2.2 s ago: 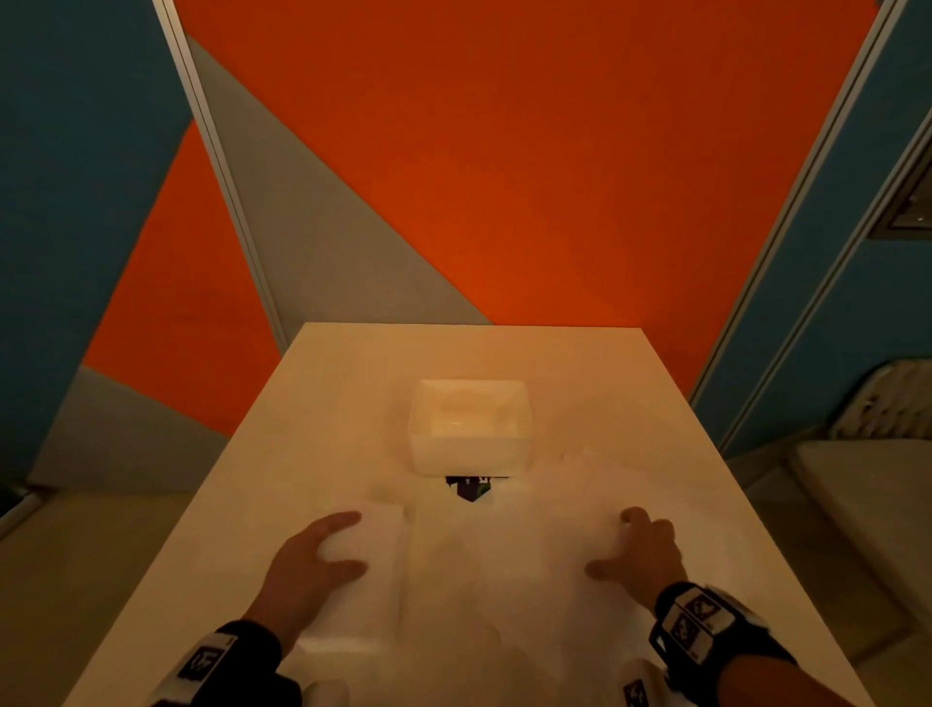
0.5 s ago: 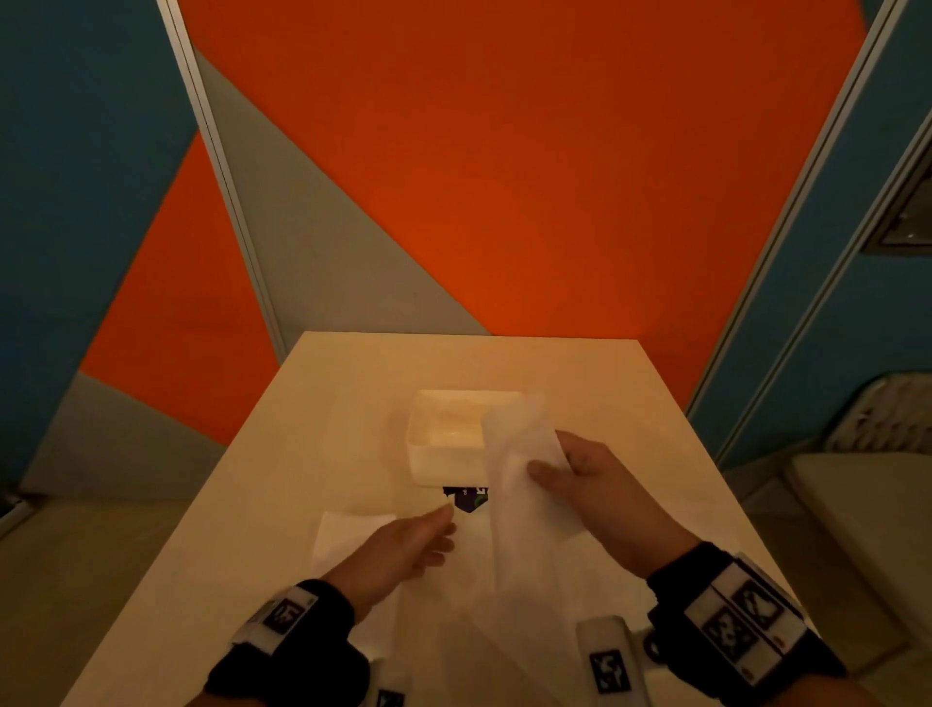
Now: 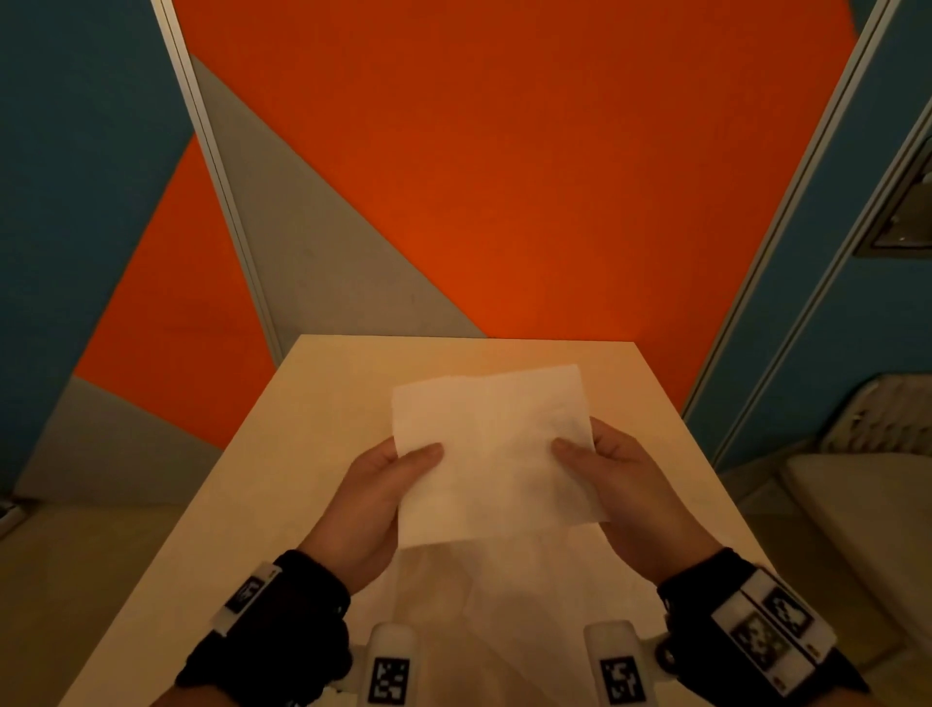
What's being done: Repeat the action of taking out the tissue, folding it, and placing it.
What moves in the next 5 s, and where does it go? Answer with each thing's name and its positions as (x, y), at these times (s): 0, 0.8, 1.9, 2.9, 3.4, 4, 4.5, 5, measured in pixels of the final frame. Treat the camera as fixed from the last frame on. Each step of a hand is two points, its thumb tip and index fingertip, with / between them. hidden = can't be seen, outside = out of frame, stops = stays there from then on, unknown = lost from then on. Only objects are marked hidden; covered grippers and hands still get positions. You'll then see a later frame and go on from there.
white tissue: (497, 456) (488, 466) (345, 585) (350, 583) (350, 583) hidden hidden hidden
white tissue: hidden hidden hidden (562, 580) (525, 486) (495, 482) (534, 459) (482, 488)
left hand: (439, 448)/(457, 430) (489, 478)/(502, 433) (340, 588)/(349, 545) (377, 591)/(375, 532) (470, 484)/(467, 434) (481, 449)/(483, 447) (466, 452)/(467, 421) (473, 490)/(484, 439)
right hand: (554, 438)/(529, 421) (504, 479)/(489, 459) (583, 615)/(590, 544) (615, 541)/(606, 530) (571, 424)/(545, 419) (513, 460)/(577, 372) (566, 409)/(556, 406) (536, 414)/(529, 419)

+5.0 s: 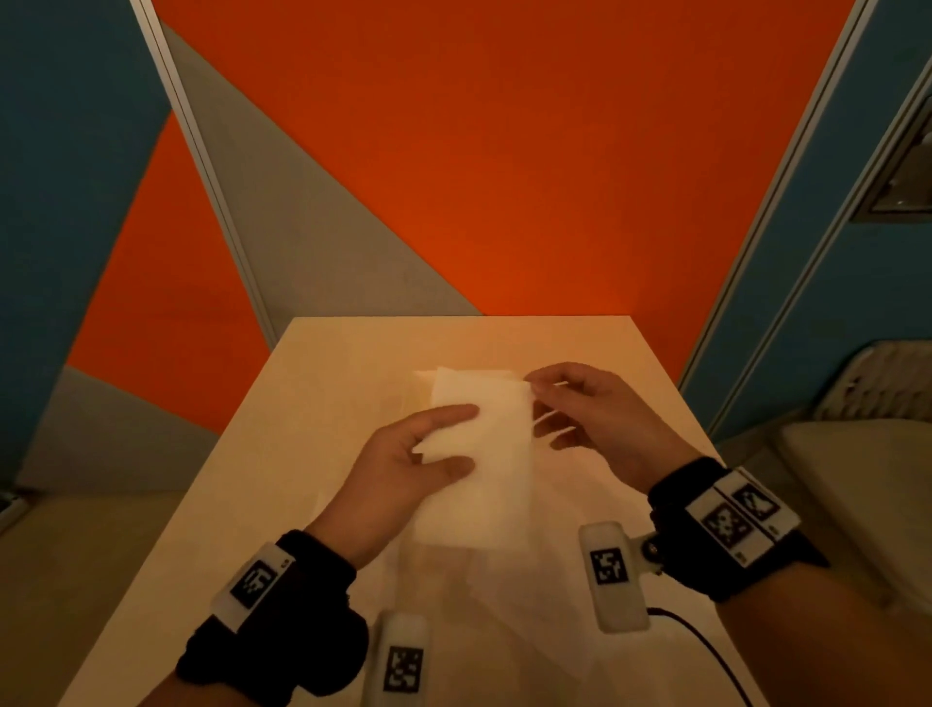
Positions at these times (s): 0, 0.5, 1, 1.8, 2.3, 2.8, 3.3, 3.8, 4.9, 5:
white tissue: (478, 458) (353, 559) (347, 562) (351, 557) (351, 557) hidden hidden hidden hidden hidden
white tissue: hidden hidden hidden (554, 539) (522, 478) (502, 475) (518, 441) (503, 480) (350, 561) (351, 561)
left hand: (470, 462)/(480, 411) (359, 557)/(366, 511) (346, 574)/(352, 515) (359, 557)/(390, 497) (478, 472)/(466, 408) (480, 441)/(485, 435) (452, 427)/(459, 411) (503, 467)/(514, 428) (357, 553)/(348, 513) (358, 553)/(351, 512)
right hand: (532, 385)/(525, 391) (567, 581)/(582, 494) (575, 583)/(581, 495) (594, 504)/(597, 517) (566, 405)/(546, 402) (529, 415)/(574, 372) (558, 401)/(549, 393) (514, 397)/(513, 404) (565, 582)/(573, 500) (564, 576)/(573, 499)

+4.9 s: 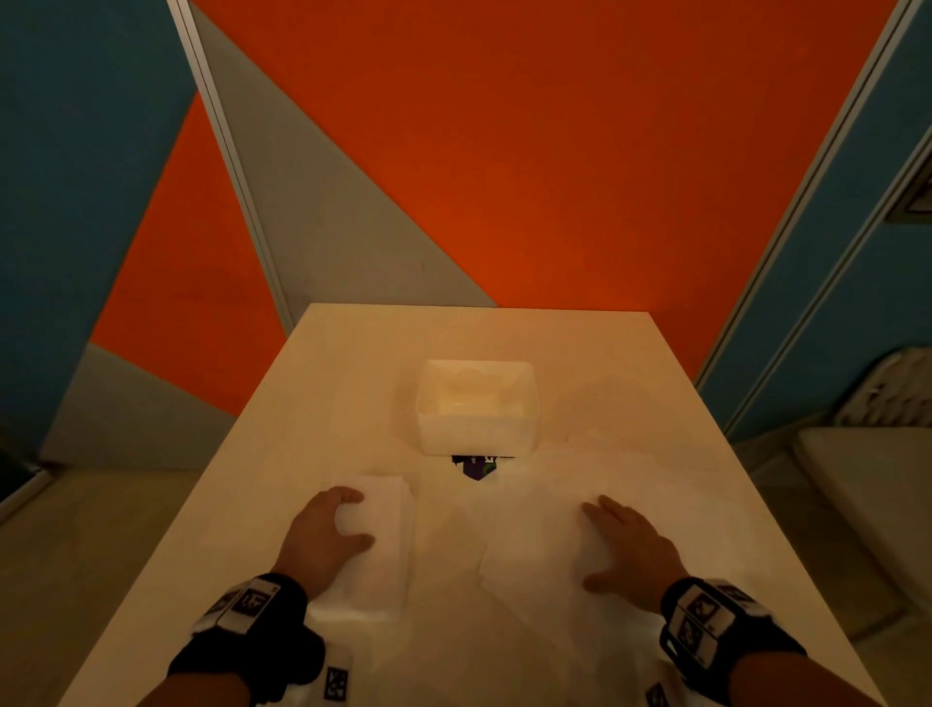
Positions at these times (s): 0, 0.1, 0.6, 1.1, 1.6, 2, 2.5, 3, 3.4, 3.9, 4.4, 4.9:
white tissue: hidden hidden hidden hidden (563, 534) (509, 471) (499, 437) (521, 435) (537, 449) (523, 505) (381, 494) (362, 544)
left hand: (370, 537)/(362, 497) (371, 536)/(366, 496) (374, 533)/(386, 483) (373, 539)/(383, 486) (374, 536)/(384, 485) (469, 454)/(479, 553) (460, 410)/(465, 373) (434, 386)/(474, 383) (482, 452)/(507, 426) (517, 523)/(548, 491) (381, 480)/(381, 441) (361, 546)/(364, 496)
right hand: (576, 575)/(586, 494) (575, 570)/(586, 494) (571, 563)/(573, 467) (568, 530)/(593, 493) (572, 530)/(586, 511) (538, 423)/(524, 414) (558, 408)/(547, 375) (590, 390)/(570, 391) (575, 400)/(586, 371) (524, 454)/(513, 420) (566, 519)/(592, 458) (570, 570)/(591, 491)

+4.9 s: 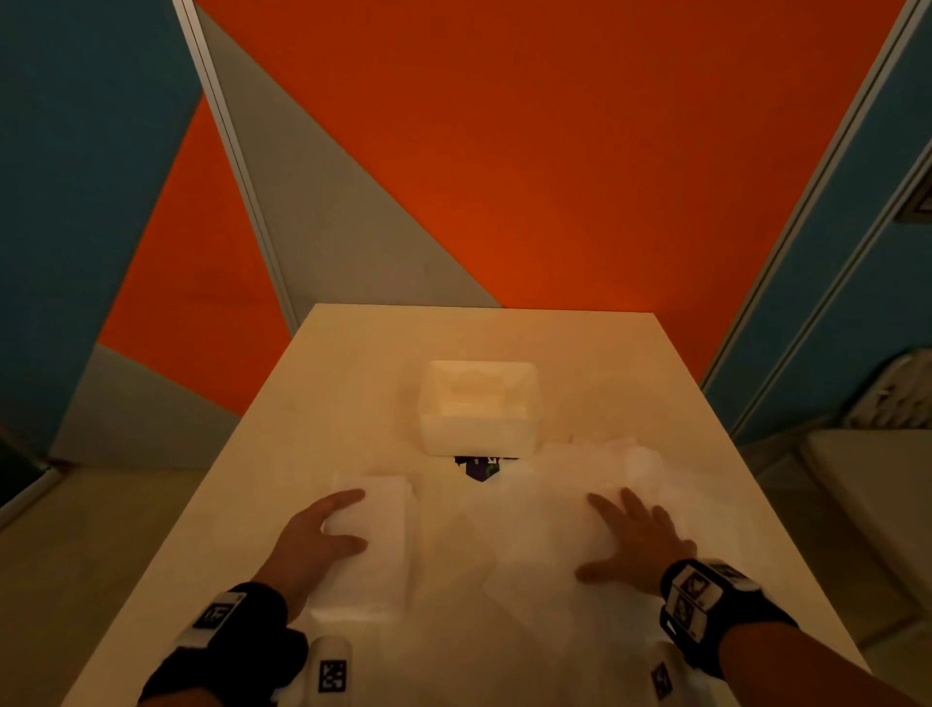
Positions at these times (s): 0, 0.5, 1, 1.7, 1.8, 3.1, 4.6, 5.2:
white tissue: hidden hidden hidden hidden hidden (524, 495) (523, 470) (379, 500)
left hand: (363, 547)/(366, 497) (362, 546)/(368, 496) (354, 544)/(367, 488) (394, 550)/(392, 497) (399, 554)/(389, 497) (440, 444)/(484, 510) (541, 494)/(558, 470) (394, 508)/(391, 460)
right hand: (573, 573)/(595, 493) (540, 613)/(554, 525) (518, 603)/(536, 523) (566, 596)/(557, 521) (561, 616)/(538, 543) (560, 418)/(535, 401) (531, 430)/(533, 425) (568, 565)/(564, 516)

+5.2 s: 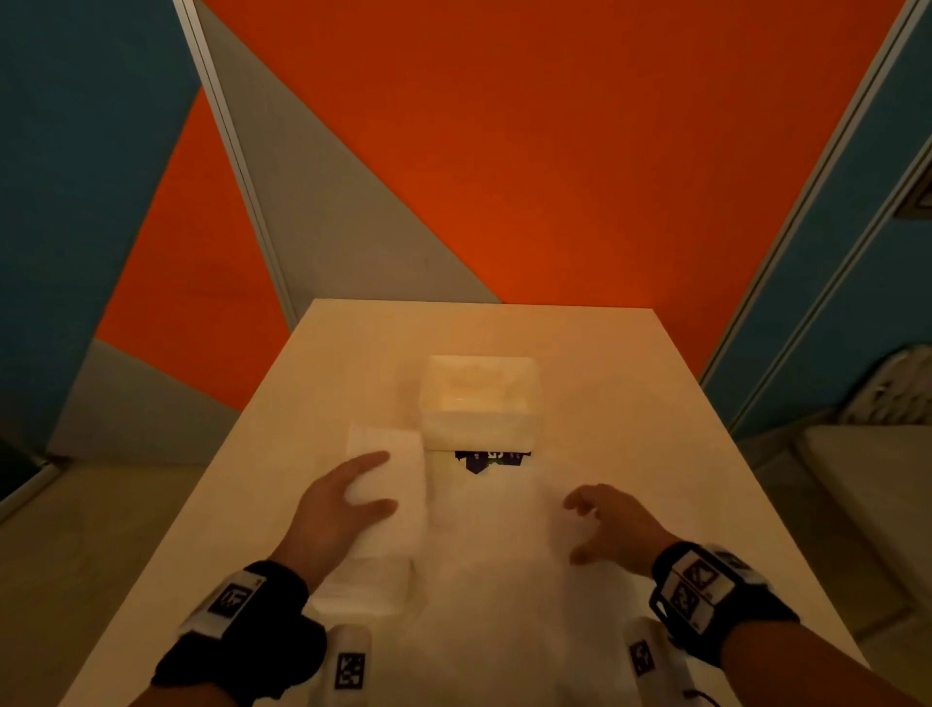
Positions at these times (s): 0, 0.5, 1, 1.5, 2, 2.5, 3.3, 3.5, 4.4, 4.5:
white tissue: (382, 493) (363, 537) (367, 530) (367, 530) hidden hidden hidden hidden hidden hidden
white tissue: hidden hidden (576, 560) (527, 475) (510, 438) (525, 472) (514, 501) (511, 518) (364, 537) (365, 537)
left hand: (395, 502)/(392, 453) (373, 547)/(369, 494) (383, 550)/(401, 489) (459, 457)/(484, 524) (452, 413)/(468, 387) (410, 395)/(474, 430) (511, 492)/(535, 467) (521, 510)/(550, 477) (367, 543)/(375, 497) (368, 536)/(375, 493)
right hand: (567, 558)/(564, 509) (568, 586)/(584, 535) (585, 536)/(611, 529) (553, 388)/(545, 392) (569, 419)/(549, 384) (572, 425)/(568, 435) (534, 448)/(531, 421) (516, 447)/(511, 411) (563, 571)/(554, 488) (563, 574)/(554, 489)

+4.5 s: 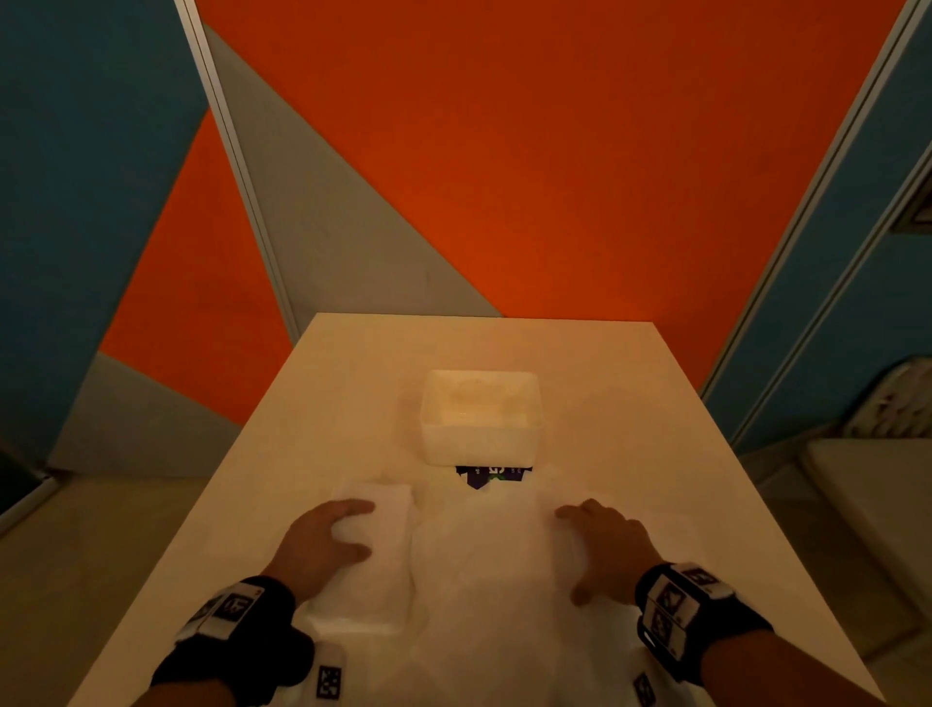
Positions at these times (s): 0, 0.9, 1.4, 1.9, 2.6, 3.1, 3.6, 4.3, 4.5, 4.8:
white tissue: hidden (546, 513) (516, 444) (520, 491) (523, 464) (534, 446) (530, 454) (365, 549) stops
left hand: (369, 553)/(376, 509) (453, 533)/(443, 533) (470, 445)/(480, 401) (458, 449)/(482, 430) (453, 423)/(478, 415) (468, 446)/(485, 411) (519, 468)/(532, 402) (365, 546)/(372, 497) (355, 566)/(359, 513) (355, 558)/(361, 502)
right hand: (566, 592)/(556, 505) (545, 458)/(535, 451) (555, 426)/(553, 375) (570, 443)/(554, 435) (589, 443)/(577, 438) (582, 412)/(607, 360) (562, 394)/(556, 347) (576, 581)/(583, 522) (577, 613)/(571, 530) (579, 627)/(571, 526)

